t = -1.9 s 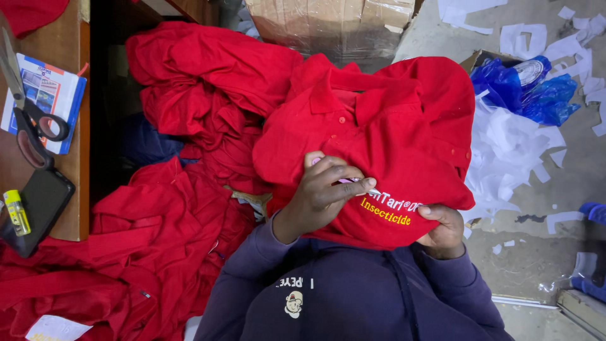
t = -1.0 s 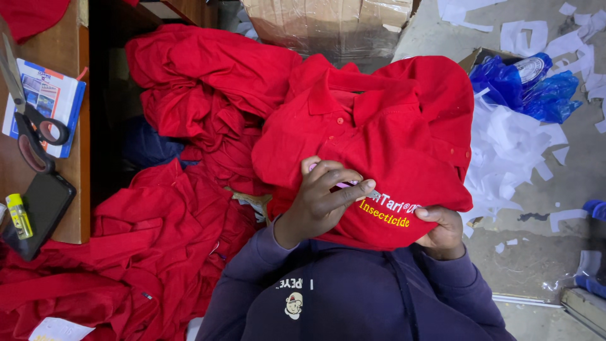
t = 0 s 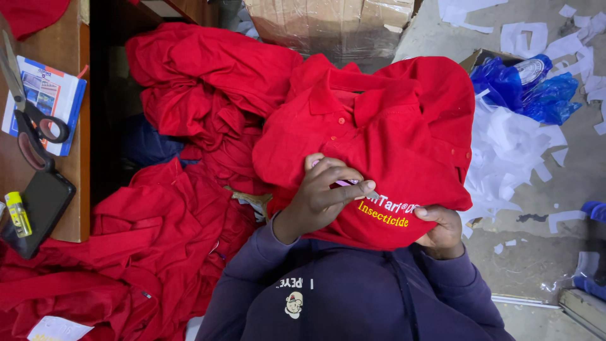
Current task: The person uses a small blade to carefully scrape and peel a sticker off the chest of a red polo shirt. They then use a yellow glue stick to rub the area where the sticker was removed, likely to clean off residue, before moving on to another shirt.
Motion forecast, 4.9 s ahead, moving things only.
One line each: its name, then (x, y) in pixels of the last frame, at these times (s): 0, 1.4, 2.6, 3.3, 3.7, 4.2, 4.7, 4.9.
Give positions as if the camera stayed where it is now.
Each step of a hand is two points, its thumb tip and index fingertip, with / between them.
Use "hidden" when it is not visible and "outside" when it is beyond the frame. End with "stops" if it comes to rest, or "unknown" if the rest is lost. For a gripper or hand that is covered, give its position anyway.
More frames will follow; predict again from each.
small pink thread snips: (348, 184) (357, 215) (358, 209) (361, 203) (360, 198) stops
left hand: (362, 193)/(373, 187) (369, 216)/(366, 196) (368, 214)/(365, 193) (370, 214)/(364, 191) (365, 209)/(359, 189) (368, 209)/(359, 192) (365, 206)/(359, 191) (362, 204)/(355, 190)
right hand: (423, 209)/(407, 180) (425, 211)/(408, 173) (423, 205)/(406, 175) (424, 207)/(407, 182) (423, 207)/(405, 183) (418, 206)/(397, 188) (420, 206)/(400, 186) (420, 206)/(402, 184)

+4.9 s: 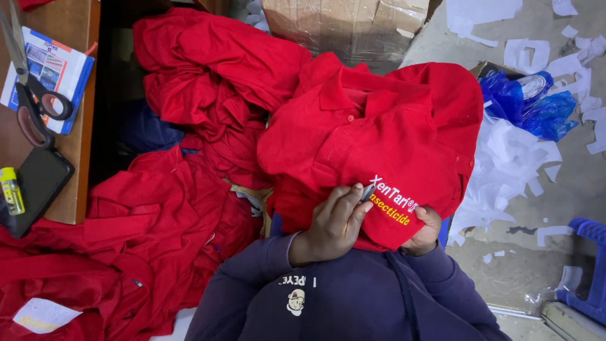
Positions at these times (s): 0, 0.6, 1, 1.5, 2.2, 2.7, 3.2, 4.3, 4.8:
small pink thread snips: (365, 195) (361, 192) (381, 212) (356, 188) (327, 158) (329, 206) (354, 217) (354, 209) (355, 209)
left hand: (368, 205)/(362, 191) (367, 205)/(359, 187) (387, 220)/(386, 200) (384, 287)/(404, 280) (329, 155)/(327, 128) (337, 201)/(349, 179) (357, 226)/(358, 201) (359, 220)/(358, 195) (361, 220)/(362, 198)
right hand: (420, 212)/(404, 188) (418, 210)/(405, 185) (417, 211)/(433, 183) (419, 198)/(409, 191) (408, 180)/(393, 184) (376, 209)/(387, 188) (372, 212)/(383, 191) (384, 211)/(398, 188) (384, 211)/(397, 188)

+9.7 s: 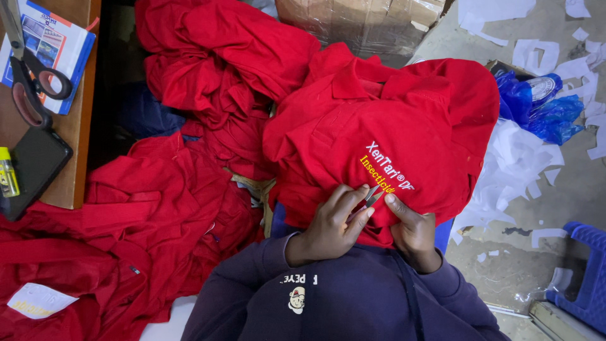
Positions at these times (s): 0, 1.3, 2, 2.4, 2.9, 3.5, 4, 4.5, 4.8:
red polo shirt with embroidered logo: (383, 145) (382, 146) (397, 151) (369, 160) (352, 146) (448, 172) stops
red polo shirt with embroidered logo: (237, 40) (237, 40) (237, 40) (237, 40) (232, 42) (243, 66) (329, 142) (315, 132) (299, 163)
small pink thread snips: (367, 201) (366, 198) (363, 177) (362, 167) (249, 74) (246, 86) (288, 135) (226, 103) (236, 64)
left hand: (374, 209)/(371, 190) (373, 207)/(371, 186) (346, 184)/(367, 178) (361, 164)/(378, 147) (264, 73)/(262, 62) (272, 120)/(282, 98) (298, 141)/(295, 136) (232, 89)/(232, 91) (252, 69)/(255, 63)
right hand: (392, 200)/(407, 181) (383, 209)/(391, 198) (391, 236)/(388, 211) (513, 180)/(528, 187) (368, 170)/(374, 142) (380, 174)/(367, 162) (381, 173)/(377, 158) (353, 189)/(371, 157) (331, 208)/(317, 178)

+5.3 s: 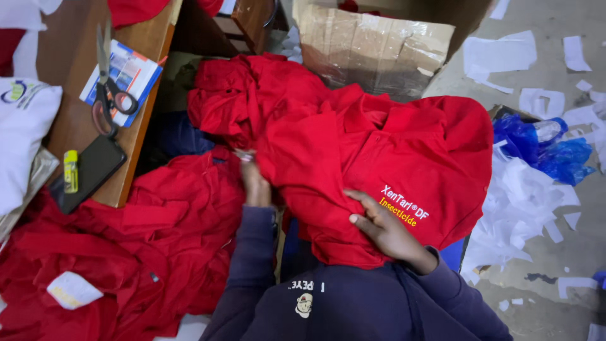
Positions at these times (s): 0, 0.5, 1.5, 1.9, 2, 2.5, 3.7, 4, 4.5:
red polo shirt with embroidered logo: (308, 175) (369, 157) (381, 160) (381, 166) (385, 169) (396, 176) (390, 179) stops
small pink thread snips: (244, 155) hidden hidden hidden (395, 247) hidden (356, 232) (365, 217) (379, 190)
left hand: (250, 147)/(247, 147) (377, 247)/(401, 240) (312, 83)/(305, 88) (398, 280)/(411, 271) (407, 259)/(412, 259) (341, 214)/(357, 190) (364, 230)/(370, 235) (362, 216)/(372, 201) (380, 201)/(387, 177)
right hand: (353, 219)/(344, 192) (329, 238)/(327, 236) (397, 220)/(353, 212) (371, 209)/(365, 191) (382, 211)/(372, 191) (464, 225)/(427, 200) (418, 188)/(395, 184) (403, 207)/(393, 191) (399, 206)/(394, 191)

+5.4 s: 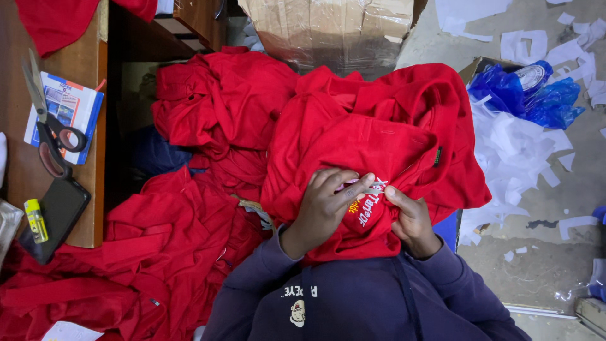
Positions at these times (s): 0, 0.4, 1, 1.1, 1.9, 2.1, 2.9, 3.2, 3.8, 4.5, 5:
left hand: (360, 195)/(370, 179) (355, 191)/(370, 183) (352, 186)/(368, 177) (353, 186)/(368, 176) (352, 198)/(360, 180) stops

